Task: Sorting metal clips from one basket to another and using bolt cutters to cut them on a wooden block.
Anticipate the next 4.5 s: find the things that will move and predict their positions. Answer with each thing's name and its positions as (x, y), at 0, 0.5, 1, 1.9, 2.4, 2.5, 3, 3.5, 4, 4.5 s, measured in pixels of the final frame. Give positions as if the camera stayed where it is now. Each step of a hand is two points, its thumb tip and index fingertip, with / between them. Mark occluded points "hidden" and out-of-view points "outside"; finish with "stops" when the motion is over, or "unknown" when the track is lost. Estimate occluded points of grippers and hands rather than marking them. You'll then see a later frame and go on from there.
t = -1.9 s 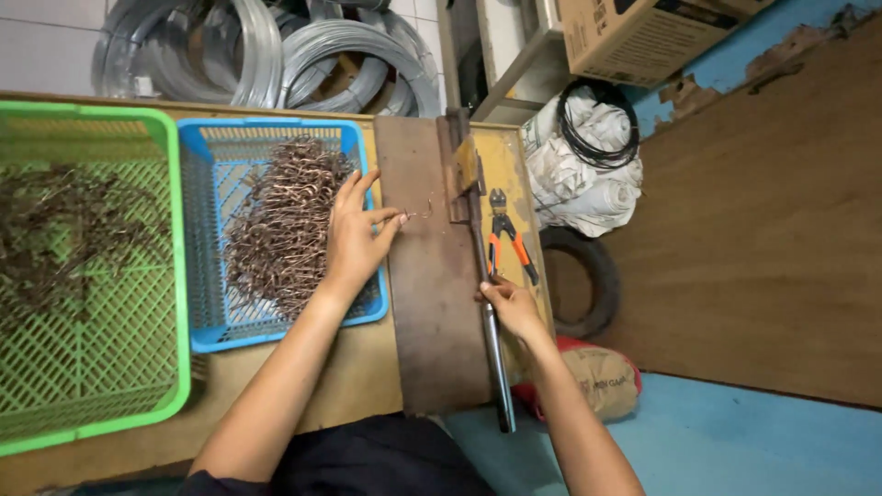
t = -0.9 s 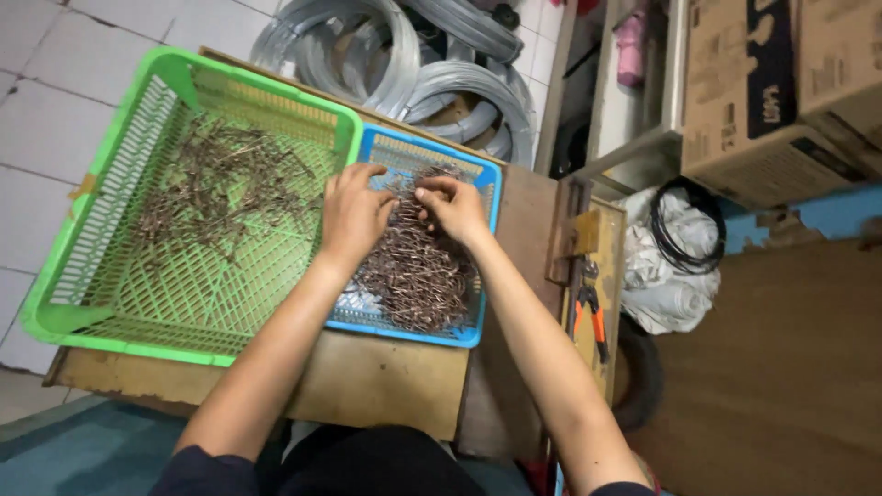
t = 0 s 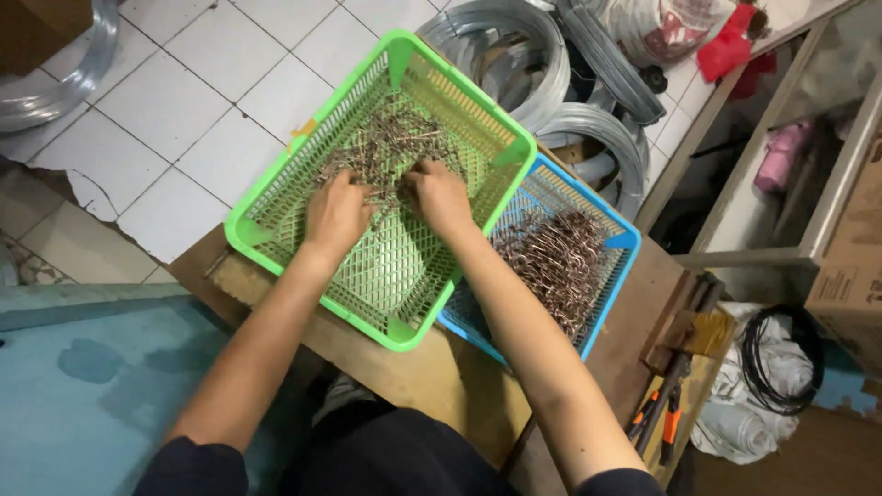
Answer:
metal press lever: (644, 420) (644, 420) (644, 420) (644, 420) (658, 471) (682, 480) (712, 489) (676, 478) (662, 473) (663, 464)
copper wire clip: hidden (437, 199) (483, 220) (664, 333) (667, 334) (665, 334) (661, 332) (681, 342) (696, 353) (692, 351)
left hand: (375, 217)/(371, 204) (373, 209)/(367, 195) (468, 222)/(476, 211) (652, 332)/(655, 328) (655, 326)/(660, 323) (653, 325)/(658, 322) (646, 329)/(647, 325) (677, 347)/(680, 343) (692, 342)/(696, 344) (690, 339)/(690, 346)
right hand: (405, 191)/(405, 181) (437, 199)/(445, 211) (502, 217)/(500, 228) (698, 386)/(700, 386) (667, 435)/(643, 441) (693, 445)/(662, 455) (720, 457)/(690, 460) (683, 445)/(663, 451) (696, 429)/(642, 417) (682, 420)/(624, 445)

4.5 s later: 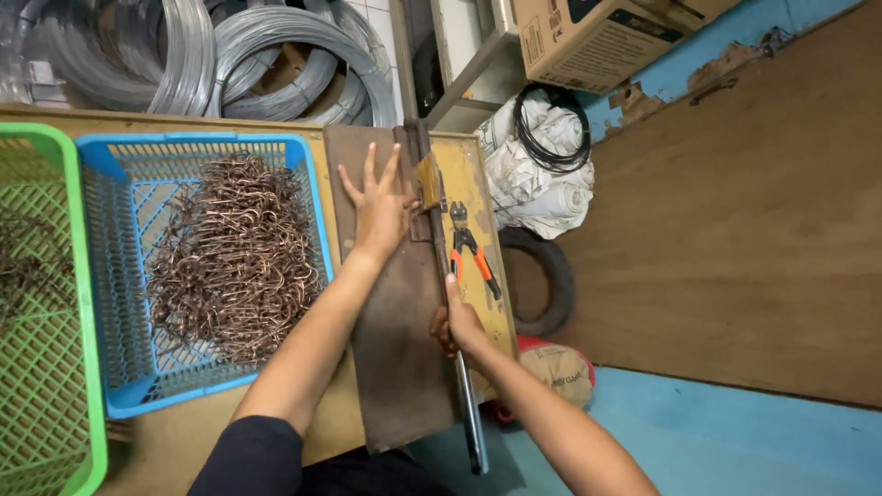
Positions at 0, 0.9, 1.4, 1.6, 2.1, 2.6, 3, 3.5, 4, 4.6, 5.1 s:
metal press lever: (453, 328) (451, 321) (459, 332) (474, 324) (465, 328) (443, 336) stops
copper wire clip: (422, 208) (418, 203) (415, 207) (418, 208) (402, 246) (314, 380) (207, 329) (188, 273) hidden hidden hidden
left hand: (411, 199)/(417, 206) (418, 196)/(418, 194) (417, 197)/(410, 166) (416, 213)/(417, 205) (387, 250)/(387, 241) (306, 391)/(309, 380) (182, 348)/(183, 340) (156, 313)/(158, 303) outside outside outside
right hand: (447, 277)/(428, 333) (444, 276)/(428, 326) (464, 274)/(456, 299) (471, 261)/(458, 302) (462, 278)/(457, 297) (397, 336)/(405, 325) (225, 322)/(235, 305) (183, 270)/(204, 258) outside outside outside

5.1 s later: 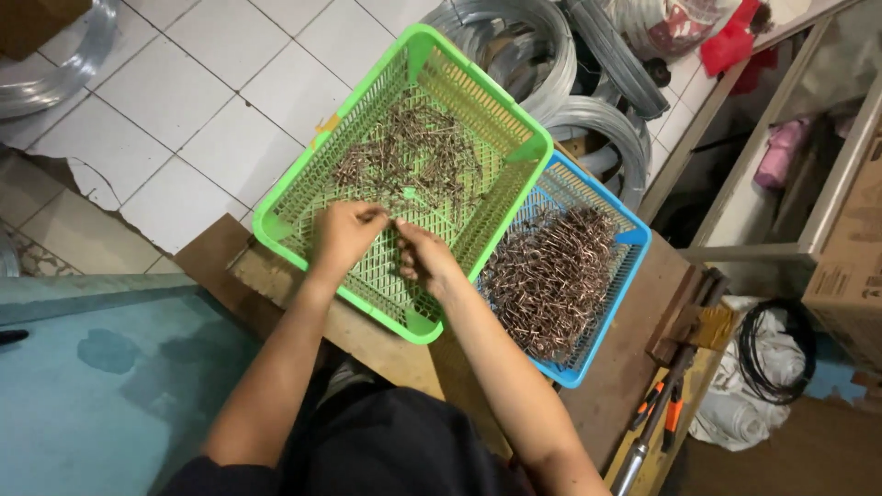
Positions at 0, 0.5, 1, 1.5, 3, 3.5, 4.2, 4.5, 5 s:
copper wire clip: (393, 219) (397, 224) (397, 214) (392, 213) (396, 213) (414, 239) (574, 294) (642, 334) (686, 328)
left hand: (389, 218)/(387, 211) (379, 229)/(382, 223) (384, 204)/(380, 195) (384, 206)/(383, 200) (392, 210)/(380, 190) (362, 191)/(352, 176) (561, 292)/(568, 285) (636, 328)/(641, 327) (677, 323)/(678, 322)
right hand: (399, 224)/(396, 230) (427, 215)/(413, 226) (417, 219)/(399, 223) (419, 214)/(402, 207) (409, 219)/(415, 215) (404, 245)/(409, 229) (589, 299)/(587, 296) (648, 341)/(642, 337) (657, 428)/(640, 427)

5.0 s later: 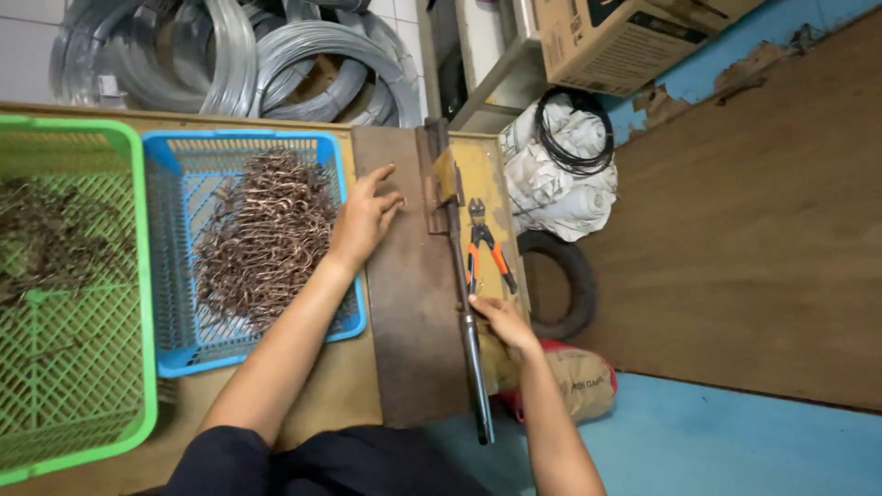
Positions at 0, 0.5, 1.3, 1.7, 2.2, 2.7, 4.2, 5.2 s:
metal press lever: (467, 317) (490, 310) (497, 302) (494, 306) (479, 314) (474, 315) (469, 307) (481, 317)
copper wire clip: (411, 201) (417, 197) (427, 195) (428, 197) (442, 198) stops
left hand: (400, 203)/(401, 201) (405, 193)/(407, 189) (416, 199)/(415, 194) (419, 200)/(418, 196) (438, 201)/(437, 193) (437, 187)/(438, 190) (438, 188)/(434, 181) (439, 198)/(442, 199)
right hand: (468, 295)/(465, 301) (484, 277)/(474, 299) (488, 271)/(485, 299) (484, 274)/(475, 298) (465, 283)/(463, 304) (480, 260)/(442, 289) (458, 258)/(457, 293) (468, 287)/(482, 293)

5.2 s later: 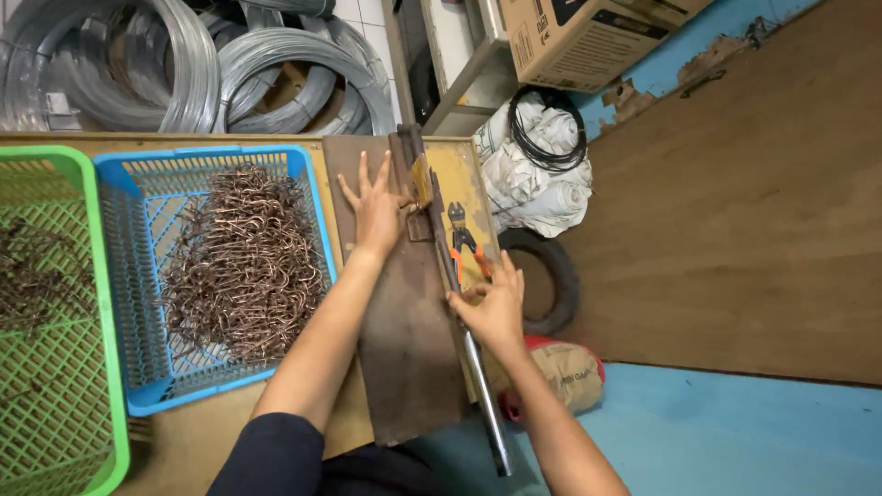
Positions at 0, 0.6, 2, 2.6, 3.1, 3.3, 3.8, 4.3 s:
metal press lever: (464, 327) (473, 316) (443, 335) stops
copper wire clip: (416, 208) (413, 235) hidden hidden hidden hidden hidden hidden
copper wire clip: hidden hidden hidden hidden (74, 322) (171, 288) (328, 261) (387, 247)
left hand: (415, 207)/(417, 207) (401, 238)/(399, 231) outside (4, 409)/outside (43, 347)/(39, 331) (148, 306)/(152, 296) (303, 279)/(303, 272) (368, 255)/(370, 247)
right hand: (449, 296)/(464, 302) (459, 293)/(471, 295) (135, 265)/(126, 253) (22, 384)/(37, 385) (90, 303)/(104, 293) (189, 279)/(194, 270) (351, 254)/(347, 261) (410, 247)/(405, 248)

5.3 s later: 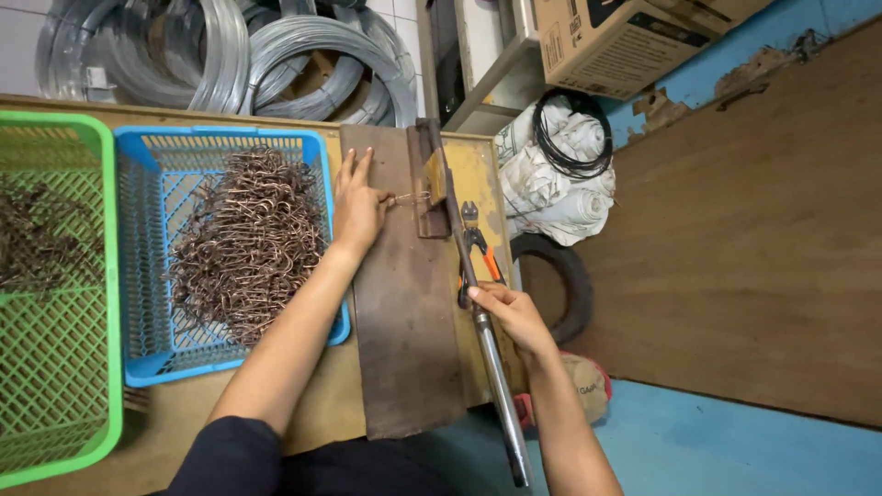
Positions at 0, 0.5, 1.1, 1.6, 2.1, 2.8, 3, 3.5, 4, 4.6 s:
metal press lever: (481, 316) (486, 313) (459, 327) (460, 330) (461, 326) (454, 319) (456, 322) (458, 323) (459, 330) (471, 340)
copper wire clip: (407, 197) (418, 204) (430, 205) (430, 206) (433, 203) (428, 198) (430, 201) (432, 202) stops
left hand: (393, 202)/(394, 197) (411, 209)/(409, 204) (426, 208)/(426, 199) (420, 197)/(429, 198) (423, 204)/(429, 197) (424, 191)/(427, 162) (427, 197)/(423, 166) (430, 193)/(429, 184) (429, 196)/(429, 197) (426, 207)/(426, 200)
right hand: (471, 290)/(472, 306) (474, 287)/(477, 304) (452, 300)/(456, 314) (458, 271)/(432, 291) (456, 265)/(437, 316) (447, 263)/(429, 314) (447, 266)/(435, 308) (443, 263)/(430, 305) (445, 315)/(464, 318) (453, 308)/(471, 317)

